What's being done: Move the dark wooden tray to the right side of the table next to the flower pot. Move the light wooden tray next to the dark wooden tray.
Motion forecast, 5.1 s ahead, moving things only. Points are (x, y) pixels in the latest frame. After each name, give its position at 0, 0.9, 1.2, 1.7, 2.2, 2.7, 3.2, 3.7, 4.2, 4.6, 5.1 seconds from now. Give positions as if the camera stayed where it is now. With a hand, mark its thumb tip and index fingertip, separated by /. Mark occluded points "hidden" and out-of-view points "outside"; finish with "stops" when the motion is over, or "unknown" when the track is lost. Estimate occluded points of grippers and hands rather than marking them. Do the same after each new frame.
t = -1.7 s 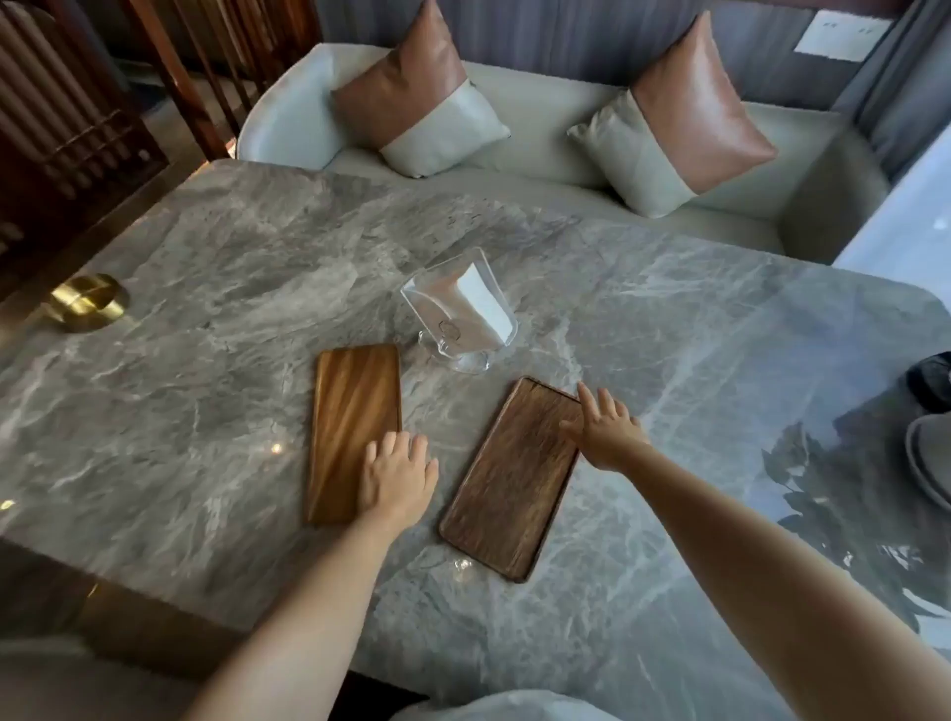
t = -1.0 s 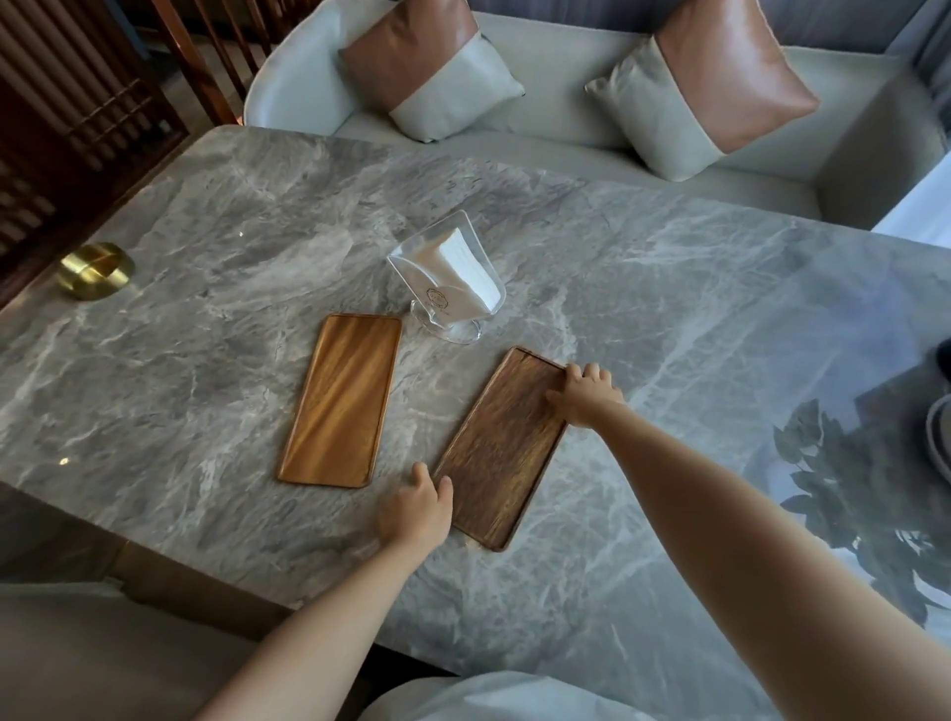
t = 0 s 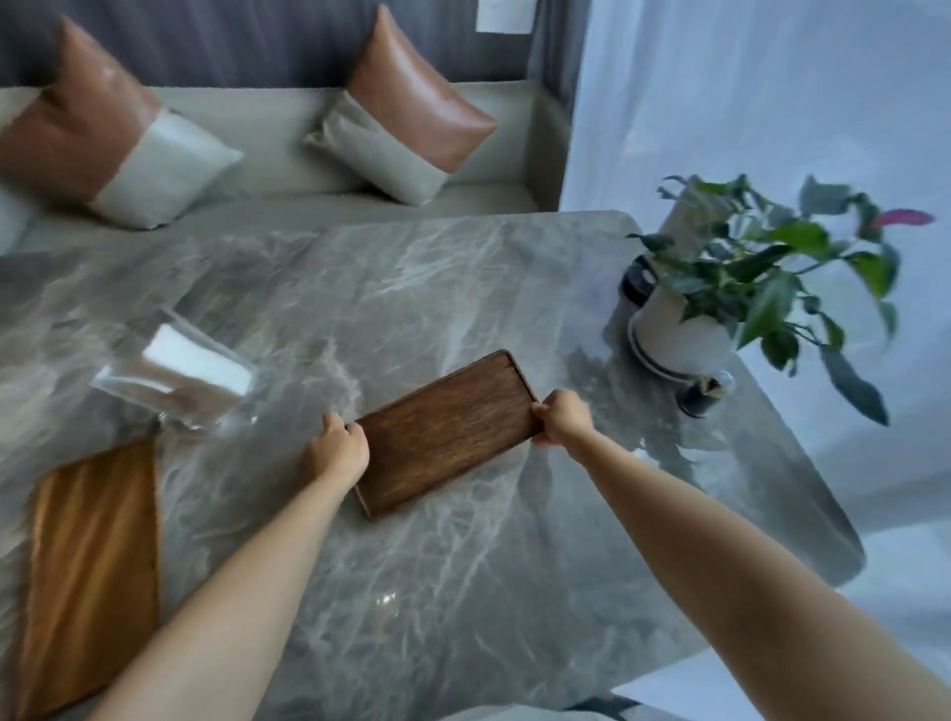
dark wooden tray: (446, 433) (576, 404) (586, 403) (592, 399) (596, 393) (601, 378) (607, 369) stops
light wooden tray: (92, 572) (92, 572) (92, 572) (92, 572) (92, 572) (92, 572) (92, 572) (92, 572) (92, 572) (93, 576) (23, 583)
left hand: (341, 427)/(331, 432) (543, 326)/(534, 321) (570, 321)/(565, 319) (592, 312)/(579, 313) (596, 316)/(592, 310) (567, 310)/(556, 275) (414, 271)/(399, 217) (49, 378)/outside (8, 598)/outside (32, 601)/(22, 610) outside
right hand: (536, 405)/(544, 417) (635, 457)/(643, 474) (641, 450)/(635, 468) (642, 438)/(644, 452) (646, 433)/(650, 450) (643, 390)/(645, 423) (484, 290)/(527, 251) (143, 377)/(179, 301) (75, 572)/(138, 512) (137, 577)/(153, 605) (109, 560)/(99, 582)

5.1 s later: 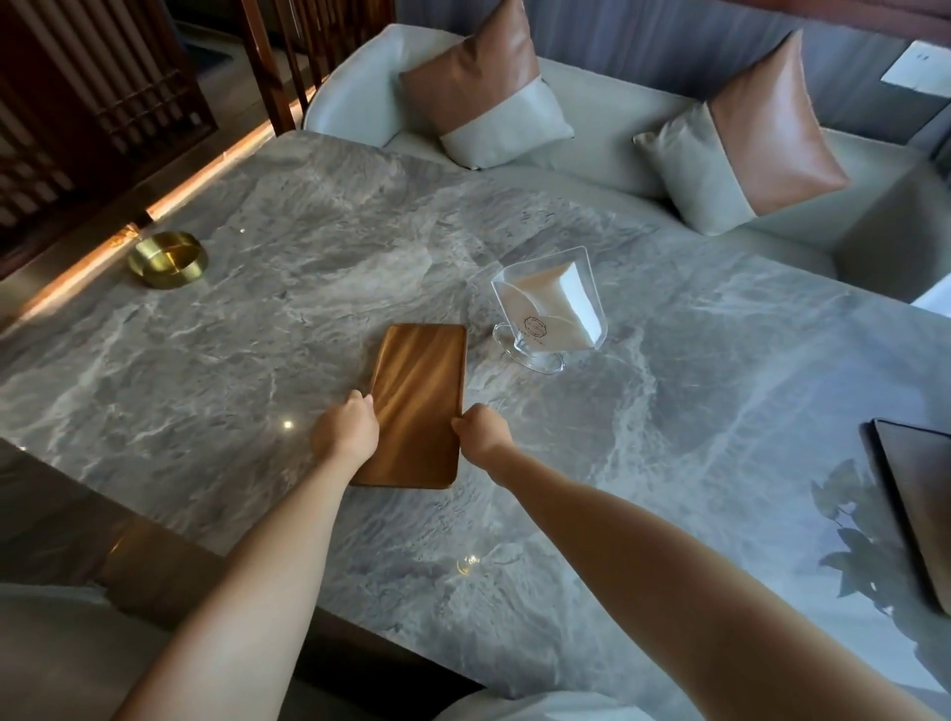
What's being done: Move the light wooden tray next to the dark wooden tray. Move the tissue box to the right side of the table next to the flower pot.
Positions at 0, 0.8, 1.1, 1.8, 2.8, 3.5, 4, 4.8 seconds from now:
light wooden tray: (412, 404) (690, 290) (808, 378) (847, 495) (838, 487) (847, 490) (860, 489) (860, 489)
left hand: (363, 391)/(353, 408) (635, 257)/(602, 276) (762, 342)/(724, 353) (804, 459)/(768, 467) (798, 464)/(767, 463) (805, 467)/(777, 466) (822, 454)/(789, 435) (590, 303)/(577, 206)
right hand: (459, 420)/(465, 435) (750, 331)/(725, 340) (866, 423)/(847, 437) (900, 531)/(884, 545) (909, 539)/(890, 526) (929, 542)/(913, 524) (932, 498)/(935, 474) (626, 309)/(668, 261)

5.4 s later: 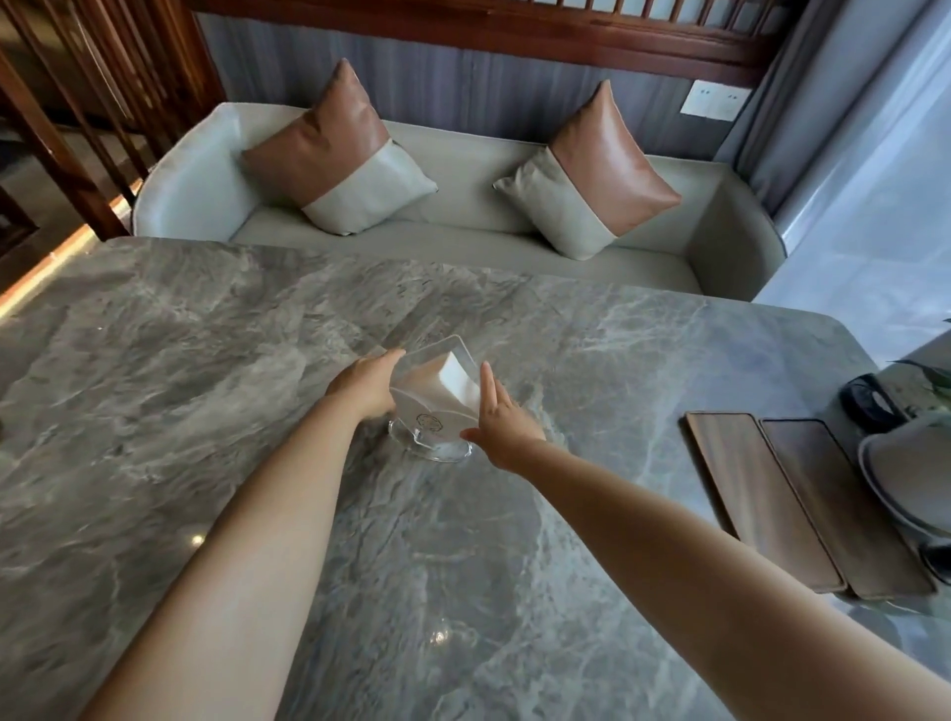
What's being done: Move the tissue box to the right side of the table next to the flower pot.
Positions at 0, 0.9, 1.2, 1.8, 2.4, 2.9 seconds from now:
clear acrylic tissue holder: (437, 398) (700, 413) (904, 498) outside outside outside
left hand: (393, 403)/(403, 346) (659, 411)/(654, 351) (856, 483)/(856, 421) outside outside outside
right hand: (462, 431)/(489, 360) (746, 445)/(777, 373) outside outside outside outside

